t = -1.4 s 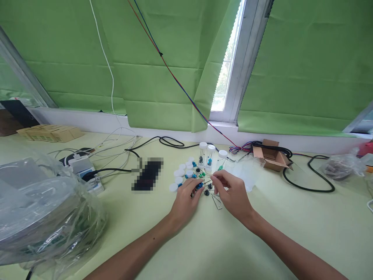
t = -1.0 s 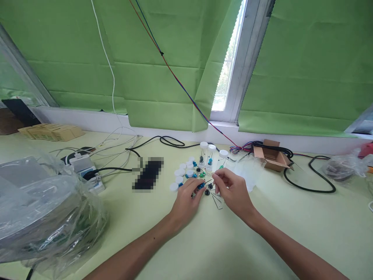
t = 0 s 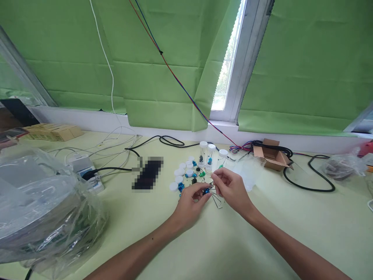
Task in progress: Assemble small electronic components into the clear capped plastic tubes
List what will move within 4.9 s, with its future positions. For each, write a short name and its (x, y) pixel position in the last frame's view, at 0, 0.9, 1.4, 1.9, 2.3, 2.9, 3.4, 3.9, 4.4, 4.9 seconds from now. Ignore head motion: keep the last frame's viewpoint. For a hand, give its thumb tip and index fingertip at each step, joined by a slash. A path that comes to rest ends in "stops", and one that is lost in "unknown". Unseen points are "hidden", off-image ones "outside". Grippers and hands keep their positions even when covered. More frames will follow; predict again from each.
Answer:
blue metal component with thin shaft: (206, 191) (206, 188) (192, 176) (191, 177) (189, 175) (179, 169) (182, 171) (183, 173) stops
small metal hex key: (212, 184) (211, 183) (215, 202) hidden hidden hidden hidden hidden hidden hidden
left hand: (211, 193)/(212, 188) (212, 190)/(211, 188) (198, 176)/(195, 175) (197, 177)/(195, 175) (196, 175)/(193, 174) (186, 169)/(182, 168) (188, 171)/(185, 170) (189, 172)/(186, 171) stops
right hand: (211, 174)/(213, 180) (212, 173)/(212, 177) (213, 189)/(206, 189) (210, 191)/(203, 192) (212, 190)/(204, 180) (210, 186)/(202, 181) (194, 181)/(189, 185) stops

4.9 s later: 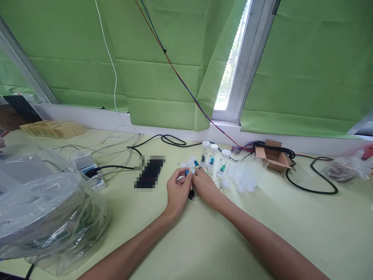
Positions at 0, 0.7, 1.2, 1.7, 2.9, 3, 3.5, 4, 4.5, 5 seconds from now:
blue metal component with thin shaft: (186, 173) (185, 172) (186, 172) (187, 173) (209, 195) stops
left hand: (193, 173)/(190, 171) (191, 170)/(188, 170) (191, 171)/(188, 171) (193, 173)/(190, 172) (212, 186)/(212, 194) stops
right hand: (196, 181)/(193, 184) (197, 178)/(194, 180) (197, 180)/(192, 178) (198, 174)/(194, 178) (214, 189)/(212, 193) (214, 189)/(212, 194) stops

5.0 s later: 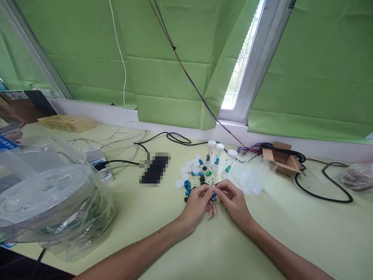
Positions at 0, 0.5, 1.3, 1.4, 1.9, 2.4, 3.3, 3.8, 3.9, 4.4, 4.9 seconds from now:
small metal hex key: hidden hidden (220, 195) (220, 195) (221, 194) (216, 194) (216, 193) (216, 191) (217, 191) (214, 190) (212, 189)
right hand: (216, 189)/(216, 192) (218, 186)/(217, 191) (234, 205)/(224, 202) (236, 207)/(224, 202) (232, 201)/(223, 202) (220, 193)/(220, 201) (218, 195)/(219, 203) (216, 194)/(217, 192) (216, 193)/(217, 193) (213, 191)/(212, 198) (213, 193)/(209, 194)

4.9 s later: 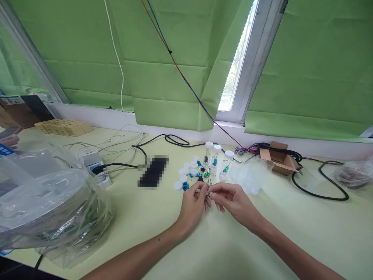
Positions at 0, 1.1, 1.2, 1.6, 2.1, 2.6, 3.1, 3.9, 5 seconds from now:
small metal hex key: (209, 191) (212, 184) (212, 184) (213, 184) (215, 185) (218, 185) (220, 187) (215, 185) (216, 185)
left hand: (209, 185)/(212, 192) (211, 187)/(208, 184) (211, 187)/(208, 184) (211, 188)/(210, 184) (212, 189)/(213, 187) stops
right hand: (210, 194)/(207, 195) (222, 183)/(217, 184) (222, 182)/(218, 184) (223, 181)/(220, 183) (225, 179)/(221, 184) (226, 178)/(223, 188) (226, 177)/(223, 187) (222, 181)/(221, 181) (223, 181)/(221, 183)

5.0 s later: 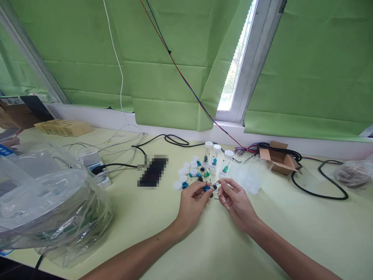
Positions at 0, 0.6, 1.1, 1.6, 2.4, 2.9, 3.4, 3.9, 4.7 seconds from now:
right hand: (223, 180)/(220, 183) (223, 182)/(219, 182) (225, 179)/(223, 188) (225, 180)/(226, 189) (222, 182)/(222, 184) (222, 181)/(225, 189) (223, 182)/(218, 178) (224, 183)/(221, 185) (224, 181)/(222, 185)

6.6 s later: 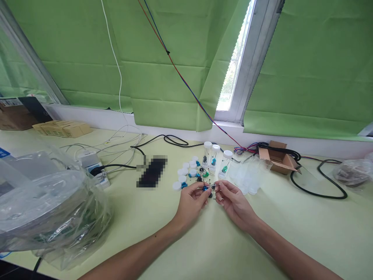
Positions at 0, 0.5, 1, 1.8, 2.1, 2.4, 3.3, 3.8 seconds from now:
right hand: (222, 183)/(217, 184) (223, 182)/(220, 188) (223, 181)/(221, 190) (223, 181)/(220, 188) (219, 185)/(218, 190) stops

